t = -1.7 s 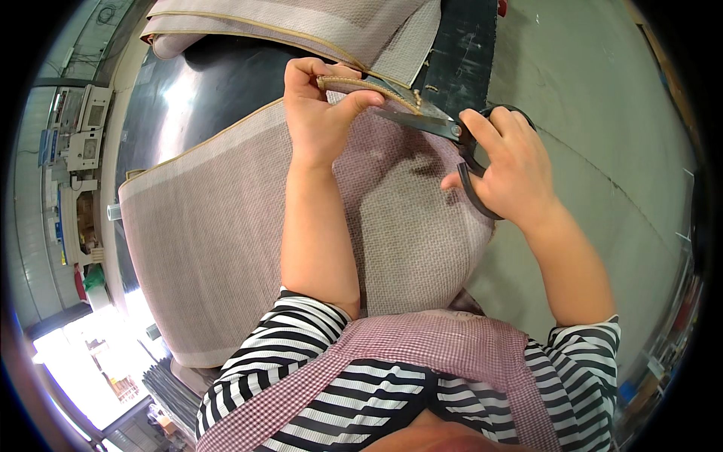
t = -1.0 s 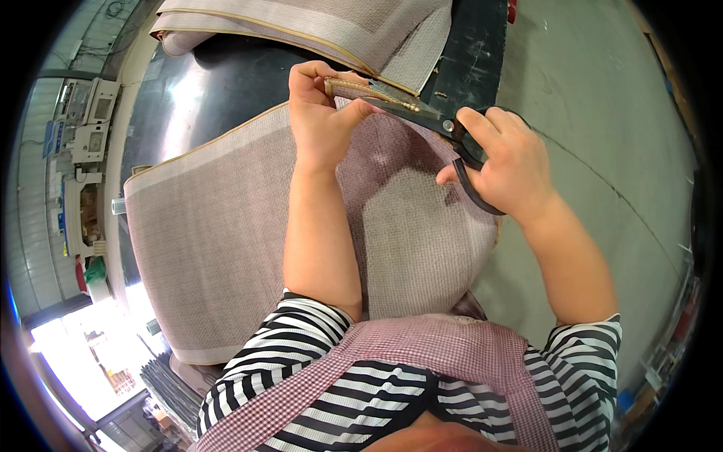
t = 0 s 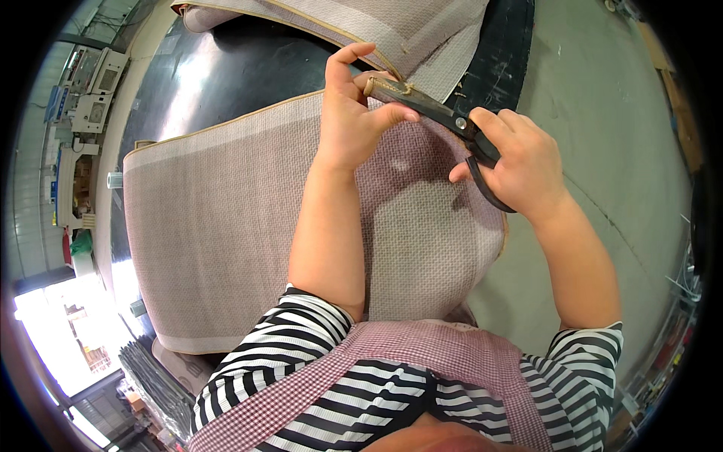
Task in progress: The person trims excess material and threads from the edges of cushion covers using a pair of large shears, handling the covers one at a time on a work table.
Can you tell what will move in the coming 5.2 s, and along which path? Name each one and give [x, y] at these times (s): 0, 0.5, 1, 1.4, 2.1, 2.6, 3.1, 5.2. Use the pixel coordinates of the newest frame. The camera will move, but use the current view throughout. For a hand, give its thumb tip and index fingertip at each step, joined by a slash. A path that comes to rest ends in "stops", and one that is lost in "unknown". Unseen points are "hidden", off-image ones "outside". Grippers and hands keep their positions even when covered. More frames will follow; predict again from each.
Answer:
large black shears: [461, 124] [444, 112] [442, 112] [438, 106] [463, 118] [451, 117] [443, 107] hidden
woven cushion cover with tan trim: [285, 220] [282, 221] [281, 220] [280, 219] [280, 219] [282, 214] [282, 211] [296, 208]
left hand: [422, 117]/[372, 50] [428, 126]/[368, 39] [427, 122]/[361, 38] [428, 122]/[363, 40] [408, 97]/[378, 47] [410, 101]/[390, 46] [409, 103]/[390, 46] [430, 106]/[425, 92]
right hand: [452, 175]/[478, 123] [441, 165]/[463, 112] [438, 164]/[458, 109] [433, 162]/[456, 110] [449, 179]/[470, 116] [444, 181]/[457, 116] [431, 161]/[456, 98] [452, 68]/[450, 66]

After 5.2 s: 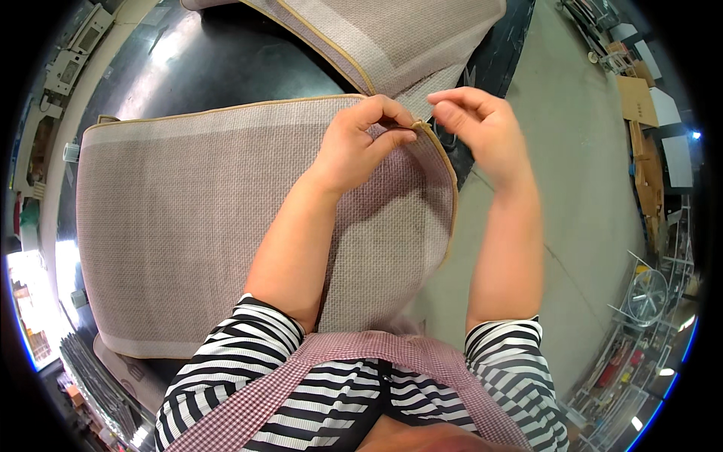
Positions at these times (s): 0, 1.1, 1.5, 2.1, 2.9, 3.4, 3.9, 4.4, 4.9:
left hand: [406, 136]/[405, 123] [409, 132]/[404, 115] [406, 127]/[398, 108] [411, 126]/[405, 102] [409, 126]/[407, 123] [413, 127]/[417, 112] [412, 129]/[411, 102] [404, 144]/[410, 125] [406, 142]/[410, 131]
right hand: [438, 105]/[435, 102] [428, 125]/[437, 133] [501, 125]/[497, 124] [508, 98]/[502, 111] [465, 106]/[479, 126] [523, 172]/[536, 161] [546, 132]/[530, 132] [478, 160]/[489, 128] [557, 181]/[548, 184]

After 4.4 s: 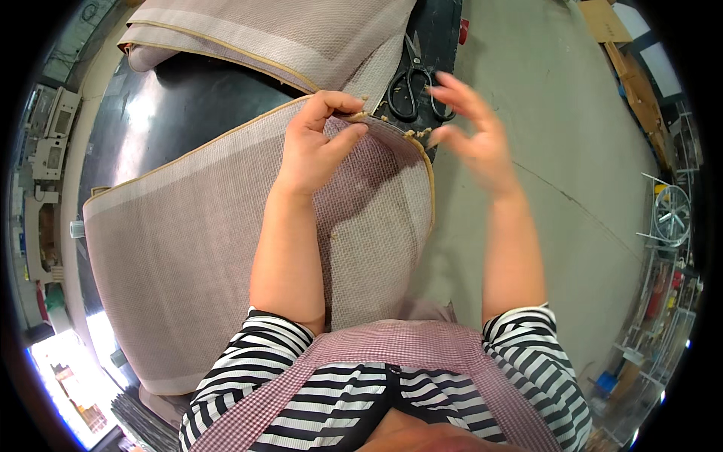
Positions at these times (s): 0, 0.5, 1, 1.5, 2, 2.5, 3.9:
woven cushion cover with tan trim: [246, 240] [247, 237] [249, 236] [248, 237] [248, 238] [228, 271] [247, 244]
left hand: [360, 128]/[357, 108] [362, 125]/[361, 114] [361, 121]/[357, 108] [361, 121]/[356, 108] [375, 116]/[370, 109] [392, 118]/[392, 110] [362, 113]/[355, 105]
right hand: [439, 119]/[440, 85] [539, 118]/[531, 124] [476, 109]/[464, 95] [411, 138]/[418, 110] [420, 138]/[437, 144] [623, 158]/[622, 162] [423, 156]/[423, 118]

